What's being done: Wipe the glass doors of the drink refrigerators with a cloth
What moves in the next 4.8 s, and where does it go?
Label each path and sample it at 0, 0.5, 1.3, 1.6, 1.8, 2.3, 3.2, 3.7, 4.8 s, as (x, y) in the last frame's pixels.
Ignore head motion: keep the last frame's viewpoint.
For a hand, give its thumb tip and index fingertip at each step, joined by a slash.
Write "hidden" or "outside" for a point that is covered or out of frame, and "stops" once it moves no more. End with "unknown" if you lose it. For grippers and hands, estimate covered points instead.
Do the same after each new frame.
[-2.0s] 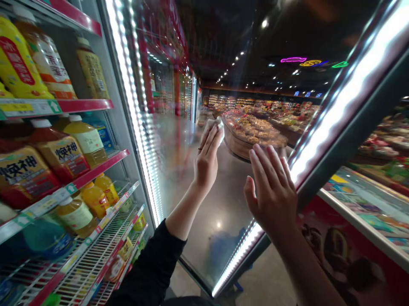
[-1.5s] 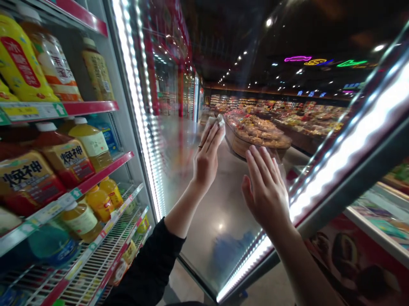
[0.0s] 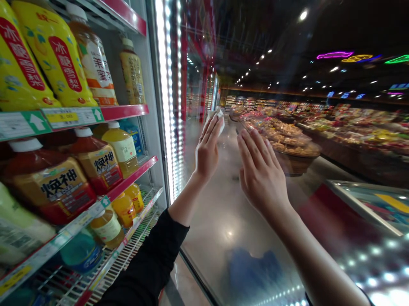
white wiping cloth: (217, 120) (200, 118) (186, 130) (176, 117) (180, 126) (175, 128) (176, 136) (174, 135) (196, 135)
glass refrigerator door with LED strips: (272, 153) (260, 148) (243, 141) (238, 141) (239, 141) (236, 145) (242, 155) (241, 153) (254, 152)
left hand: (214, 138)/(221, 118) (200, 133)/(205, 114) (187, 142)/(189, 126) (177, 129)/(180, 113) (180, 138)/(183, 122) (178, 139)/(180, 125) (179, 144)/(180, 133) (176, 143)/(178, 129) (196, 150)/(200, 136)
right hand: (245, 162)/(239, 132) (228, 160)/(221, 134) (213, 156)/(208, 129) (210, 156)/(205, 131) (214, 155)/(209, 131) (217, 154)/(212, 130) (217, 157)/(209, 134) (217, 158)/(209, 136) (239, 173)/(243, 146)

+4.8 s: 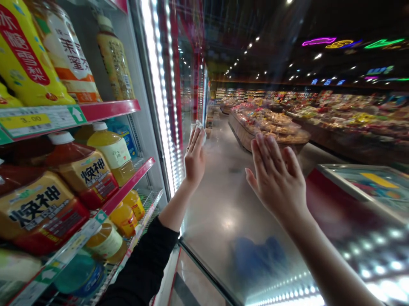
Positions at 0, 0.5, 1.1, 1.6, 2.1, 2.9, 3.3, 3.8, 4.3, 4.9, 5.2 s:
white wiping cloth: (198, 132) (208, 133) (228, 150) (241, 157) (258, 167) (296, 156) (322, 175) (387, 182) outside (359, 203) (344, 190)
glass refrigerator door with LED strips: (268, 146) (275, 149) (275, 152) (274, 153) (278, 156) (296, 160) (308, 166) (319, 165) (320, 168) (325, 174) (323, 175)
left hand: (198, 149)/(203, 132) (211, 149)/(216, 131) (226, 166)/(235, 151) (235, 173)/(250, 159) (250, 184)/(266, 169) (277, 180)/(306, 165) (297, 196)/(334, 186) (344, 205)/outside (367, 208)/outside (337, 219)/(386, 214) (320, 211)/(352, 198)
right hand: (249, 169)/(257, 141) (261, 178)/(276, 146) (266, 180)/(288, 150) (278, 187)/(303, 157) (290, 195)/(330, 165) (322, 213)/(375, 189) (344, 224)/(400, 197) (393, 233)/outside (384, 237)/outside (391, 246)/outside (393, 250)/outside

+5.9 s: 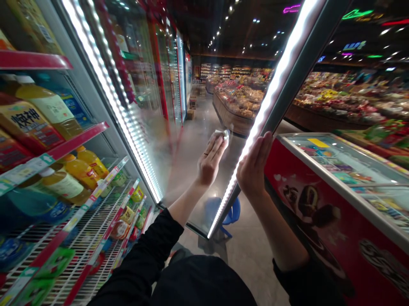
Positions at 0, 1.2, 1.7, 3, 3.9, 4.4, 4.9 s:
white wiping cloth: (222, 138) (231, 152) (224, 143) (186, 127) (167, 123) (159, 118) (150, 114)
glass refrigerator door with LED strips: (199, 110) (197, 116) (195, 119) (185, 104) (179, 102) (175, 99) (168, 98)
left hand: (218, 152)/(226, 140) (224, 165)/(234, 155) (218, 160)/(226, 146) (187, 142)/(186, 127) (169, 137)/(168, 124) (162, 132)/(160, 118) (154, 128)/(151, 115)
right hand: (247, 158)/(259, 141) (243, 157)/(257, 140) (247, 162)/(255, 140) (197, 143)/(192, 123) (186, 137)/(175, 119) (176, 134)/(165, 116) (166, 131)/(152, 112)

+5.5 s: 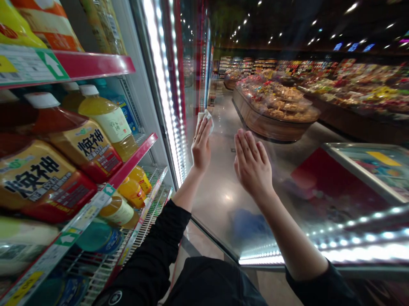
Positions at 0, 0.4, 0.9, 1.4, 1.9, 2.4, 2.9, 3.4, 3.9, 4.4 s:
white wiping cloth: (205, 120) (205, 124) (191, 127) (185, 125) (177, 126) (176, 126) (177, 131) (185, 133) (197, 137) (209, 142)
glass refrigerator door with LED strips: (265, 117) (264, 116) (261, 116) (260, 115) (258, 113) (253, 111) (249, 116) (248, 119) (251, 121) (257, 125)
left hand: (207, 137)/(209, 120) (206, 139)/(210, 122) (193, 140)/(195, 124) (188, 137)/(189, 121) (179, 134)/(179, 119) (178, 137)/(179, 121) (180, 140)/(181, 126) (188, 144)/(189, 130) (198, 149)/(202, 134) (210, 152)/(215, 138)
right hand: (239, 157)/(238, 136) (236, 156)/(235, 134) (223, 147)/(217, 126) (220, 147)/(220, 124) (213, 150)/(212, 127) (213, 151)/(211, 129) (217, 155)/(217, 133) (223, 161)/(224, 139) (230, 166)/(233, 145) (243, 172)/(250, 152)

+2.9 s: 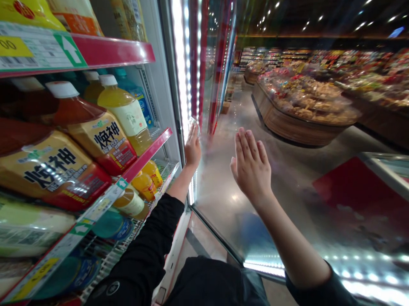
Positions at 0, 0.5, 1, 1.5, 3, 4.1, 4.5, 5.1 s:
white wiping cloth: (193, 127) (201, 129) (214, 135) (227, 142) (275, 165) (317, 193) (355, 213) (401, 243)
glass refrigerator door with LED strips: (282, 116) (281, 120) (284, 123) (292, 127) (304, 141) (353, 145) (355, 153) (361, 157)
left hand: (195, 137)/(197, 122) (203, 142)/(205, 127) (214, 148)/(220, 132) (227, 154)/(235, 138) (266, 183)/(281, 171) (303, 209)/(331, 203) (335, 228)/(378, 228) (367, 252)/outside
right hand: (235, 158)/(240, 134) (241, 165)/(248, 142) (249, 172)/(257, 149) (264, 180)/(278, 159) (309, 218)/(340, 203) outside outside outside

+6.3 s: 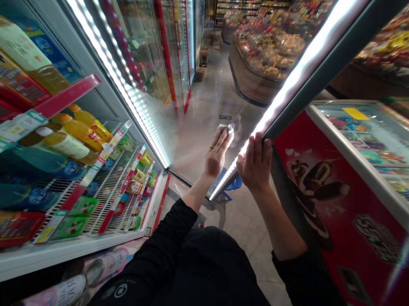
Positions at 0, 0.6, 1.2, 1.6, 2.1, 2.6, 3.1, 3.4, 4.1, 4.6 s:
white wiping cloth: (226, 133) (205, 131) (195, 127) (185, 117) (167, 102) (164, 103) (154, 98) (149, 106) (143, 98) (135, 85)
glass refrigerator door with LED strips: (206, 76) (206, 79) (202, 70) (198, 66) (196, 62) (186, 60) (178, 59) (176, 58) (177, 57) (180, 52)
left hand: (222, 149)/(229, 136) (206, 144)/(208, 130) (196, 140)/(198, 126) (189, 131)/(188, 116) (173, 117)/(168, 100) (167, 116)/(167, 100) (159, 111)/(157, 95) (154, 117)/(150, 102) (146, 107)/(143, 94) (141, 95)/(138, 81)
right hand: (238, 156)/(248, 137) (222, 155)/(227, 136) (215, 143)/(222, 122) (202, 137)/(202, 116) (199, 133)/(199, 112) (182, 121)/(176, 98) (174, 116)/(167, 93) (175, 116)/(167, 94) (176, 115)/(174, 93) (175, 106)/(176, 83)

